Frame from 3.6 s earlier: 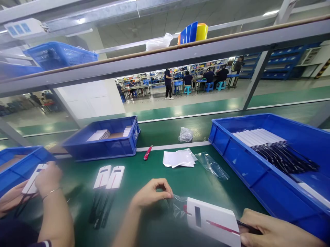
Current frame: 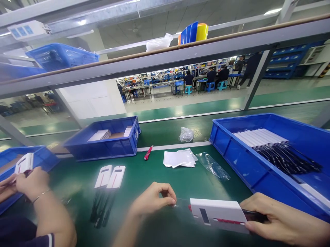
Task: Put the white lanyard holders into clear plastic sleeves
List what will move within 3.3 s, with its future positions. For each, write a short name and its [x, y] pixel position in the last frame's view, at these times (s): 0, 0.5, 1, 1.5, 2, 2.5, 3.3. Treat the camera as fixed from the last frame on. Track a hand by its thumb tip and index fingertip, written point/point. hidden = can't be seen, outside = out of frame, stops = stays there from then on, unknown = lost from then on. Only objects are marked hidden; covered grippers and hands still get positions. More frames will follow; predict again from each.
white lanyard holder with red stripe and black cord: hidden [218, 216] [217, 211] [219, 210] hidden hidden outside
clear plastic sleeve: [184, 210] [184, 211] [185, 210] [186, 209] [184, 210] [198, 200] [240, 187]
left hand: [177, 202]/[176, 204] [179, 203]/[177, 206] [178, 202]/[178, 206] [178, 202]/[179, 205] [180, 201]/[180, 205] [193, 195]/[202, 192] [232, 174]/[233, 178]

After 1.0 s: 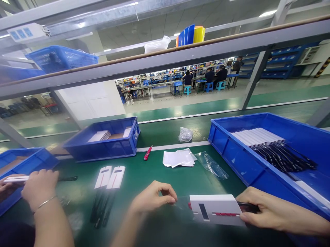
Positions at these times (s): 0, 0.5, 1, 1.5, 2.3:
white lanyard holder with red stripe and black cord: [216, 209] [218, 208] hidden hidden outside
clear plastic sleeve: [184, 208] [185, 207] [183, 209] [196, 198] [237, 184]
left hand: [177, 201]/[177, 204] [177, 200]/[178, 203] [179, 199]/[179, 203] [191, 194]/[201, 190] [229, 172]/[229, 176]
right hand: [240, 210]/[240, 209] [239, 212]/[242, 220] unknown

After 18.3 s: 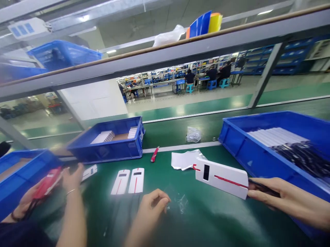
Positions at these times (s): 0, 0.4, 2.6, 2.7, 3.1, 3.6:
clear plastic sleeve: [178, 204] [193, 201] [192, 231] [191, 231] [193, 231] [190, 226]
left hand: [168, 196]/[169, 203] [182, 194]/[183, 201] [181, 219]/[185, 225] [182, 221]/[186, 226] [183, 219]/[188, 224] [178, 216]/[185, 221]

